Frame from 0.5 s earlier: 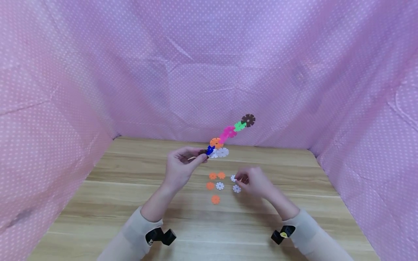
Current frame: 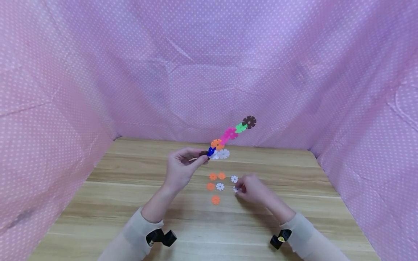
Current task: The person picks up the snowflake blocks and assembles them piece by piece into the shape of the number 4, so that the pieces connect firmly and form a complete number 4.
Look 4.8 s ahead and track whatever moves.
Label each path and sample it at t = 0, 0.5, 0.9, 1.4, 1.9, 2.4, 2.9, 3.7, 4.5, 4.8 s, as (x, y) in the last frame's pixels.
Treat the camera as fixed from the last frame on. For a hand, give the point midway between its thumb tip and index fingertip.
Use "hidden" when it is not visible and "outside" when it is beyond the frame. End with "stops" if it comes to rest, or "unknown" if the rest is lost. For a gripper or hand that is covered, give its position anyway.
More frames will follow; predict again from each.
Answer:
pale lavender snowflake block: (236, 190) (237, 193) (240, 184) (242, 158) (237, 156) (234, 154) (234, 156) (231, 158) stops
right hand: (235, 193) (237, 197) (238, 187) (241, 159) (238, 157) (236, 157) (238, 160) (235, 161) stops

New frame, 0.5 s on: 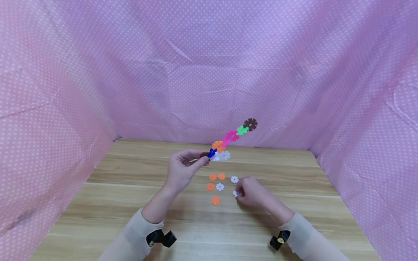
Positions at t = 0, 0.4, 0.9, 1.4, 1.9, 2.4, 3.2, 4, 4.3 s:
pale lavender snowflake block: (236, 193) (239, 184) (241, 157) (235, 155) (232, 154) (232, 155) (230, 157) stops
right hand: (236, 197) (238, 187) (240, 159) (237, 157) (235, 157) (237, 160) (234, 161) stops

